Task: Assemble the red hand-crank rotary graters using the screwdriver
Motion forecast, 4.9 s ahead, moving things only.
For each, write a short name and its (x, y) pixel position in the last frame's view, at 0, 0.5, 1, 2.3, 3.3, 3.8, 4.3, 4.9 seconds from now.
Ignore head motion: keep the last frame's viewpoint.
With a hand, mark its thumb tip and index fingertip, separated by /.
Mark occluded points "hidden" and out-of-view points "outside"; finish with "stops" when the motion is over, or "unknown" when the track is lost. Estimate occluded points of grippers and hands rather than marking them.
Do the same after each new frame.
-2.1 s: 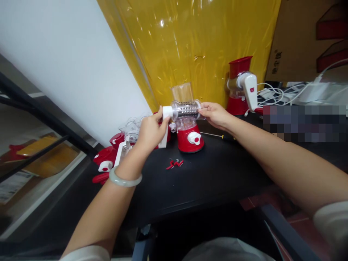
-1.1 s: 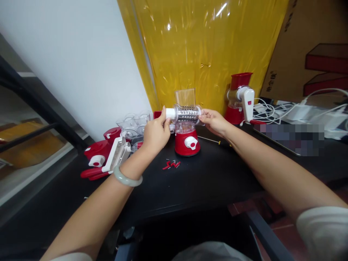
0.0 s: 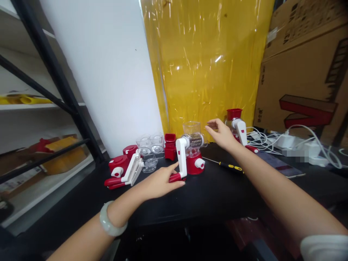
red food pusher: (170, 139) (170, 139) (170, 139) (170, 139) (171, 139) (172, 139) (172, 141) (181, 109)
left hand: (183, 183)/(182, 162) (162, 179)/(163, 174) (164, 120)/(166, 121) (162, 160)/(163, 157) unknown
right hand: (204, 128)/(206, 125) (193, 131)/(190, 125) (192, 130)/(191, 130) (192, 130)/(192, 131) (192, 130)/(192, 130) (191, 130)/(192, 131) (192, 130)/(192, 131) (192, 130)/(192, 122)

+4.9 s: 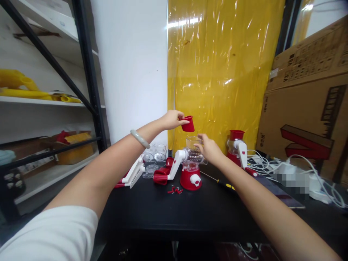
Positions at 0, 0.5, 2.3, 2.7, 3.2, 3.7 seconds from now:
red rotary grater with hand crank: (191, 165) (191, 166) (193, 166) (194, 167) (196, 167) (201, 161)
red food pusher: (188, 124) (196, 133) (194, 143) (195, 142) (197, 143) (201, 135)
left hand: (189, 123)/(183, 124) (200, 133)/(192, 133) (182, 150)/(188, 156) (186, 158)/(194, 162) (160, 171)/(164, 165) (145, 173)/(147, 169)
right hand: (195, 144)/(196, 136) (194, 145)/(203, 130) (187, 158)/(197, 151) (191, 158)/(202, 146) (198, 156)/(204, 148) (207, 145)/(211, 139)

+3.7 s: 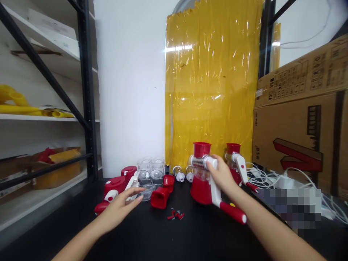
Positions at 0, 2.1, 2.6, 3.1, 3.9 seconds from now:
red rotary grater with hand crank: (203, 178) (220, 164) stops
red food pusher: (202, 149) (218, 149) stops
red food pusher: (160, 198) (160, 198) (160, 198) (160, 198) (167, 194)
red food pusher: (169, 183) (170, 181) (171, 182) (171, 171) (172, 170)
right hand: (208, 160)/(211, 154) (168, 181)/(172, 176) (169, 178)/(171, 177) (172, 169)/(171, 169) (178, 168)/(177, 170)

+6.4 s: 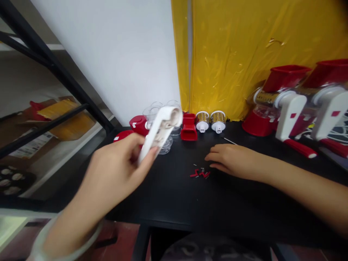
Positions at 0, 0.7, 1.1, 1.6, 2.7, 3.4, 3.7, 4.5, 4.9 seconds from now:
white crank handle with red grip: (158, 133) (192, 140) (187, 130) (181, 139) (200, 154) (200, 155) (198, 154) (203, 153) (200, 161)
small red latch clip: hidden (199, 175) (216, 148) (218, 150) (217, 161) (214, 163) (212, 157) (214, 162) (213, 162)
left hand: (157, 149)/(148, 150) (192, 149)/(190, 140) (188, 144)/(186, 134) (191, 144)/(189, 142) (211, 162)/(209, 155) (208, 162)/(208, 153) (207, 160)/(207, 153) (209, 167)/(210, 154) (201, 157)/(213, 161)
right hand: (213, 166)/(209, 165) (201, 176)/(201, 174) (214, 151)/(213, 149) (219, 149)/(212, 143) (215, 172)/(214, 162) (213, 170)/(212, 162) (213, 164)/(212, 158) (212, 165)/(222, 143) (214, 167)/(220, 146)

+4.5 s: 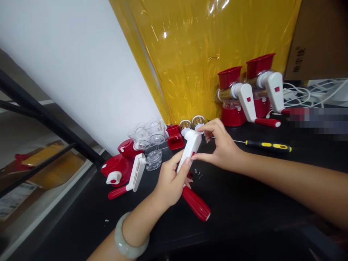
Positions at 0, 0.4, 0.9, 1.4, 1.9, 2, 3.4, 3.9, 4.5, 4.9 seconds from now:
white crank handle with red grip: (188, 154) (186, 161) (184, 166) (183, 149) (187, 152) (188, 153) (182, 152) (188, 154) stops
small red latch clip: (193, 154) (192, 154) (191, 154) (186, 147) (191, 150) (191, 151) hidden hidden hidden hidden
small metal spring: hidden hidden hidden (196, 173) (196, 171) (196, 172) (194, 158) (192, 158) (191, 159) (192, 161)
left hand: (190, 160)/(192, 151) (179, 151)/(194, 155) (190, 167)/(194, 173) (185, 160)/(181, 161) (189, 164)/(186, 162) (189, 163)/(186, 162) (185, 161)/(182, 163) (190, 165)/(186, 166) (190, 166)/(187, 166) (191, 167)/(189, 166)
right hand: (193, 159)/(194, 135) (196, 160)/(193, 138) (196, 158)/(196, 142) (198, 176)/(201, 170) (200, 174)/(198, 169) (200, 173)/(198, 168) (195, 159)/(197, 158) (194, 161)/(193, 156) (193, 163)/(193, 159) (193, 164)/(193, 159)

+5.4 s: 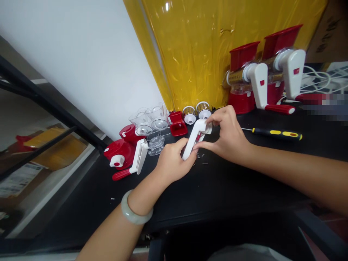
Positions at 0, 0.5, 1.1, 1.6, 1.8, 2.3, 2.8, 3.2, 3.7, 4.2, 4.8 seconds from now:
white crank handle with red grip: (194, 138) (191, 136) (195, 138) (194, 138) (161, 122) (107, 125) (108, 124) (108, 125) (151, 131) (161, 135) (157, 130)
small red latch clip: (198, 136) (194, 135) (198, 136) (198, 136) (163, 116) (100, 115) (102, 115) (103, 114) (147, 124) (158, 129) (154, 124)
white crank cover plate: (142, 157) (142, 157) (142, 157) (142, 157) (142, 157) (136, 168) (137, 168) (147, 146) (165, 131) (173, 131) (178, 121)
left hand: (194, 151)/(195, 148) (193, 147)/(192, 148) (197, 150)/(195, 150) (196, 149)/(193, 147) (165, 130)/(164, 125) (103, 116)/(110, 121) (106, 118)/(113, 124) (104, 118)/(115, 125) (164, 127)/(160, 127) (174, 133)/(168, 135) (149, 135)/(165, 131)
right hand: (196, 143)/(203, 121) (195, 144)/(191, 126) (196, 147)/(193, 133) (196, 146)/(193, 132) (195, 144)/(188, 131) (135, 160)/(145, 158) (137, 161)/(142, 170) (153, 148)/(157, 151) (175, 139)/(175, 144) (172, 129)/(166, 112) (172, 127)/(172, 105)

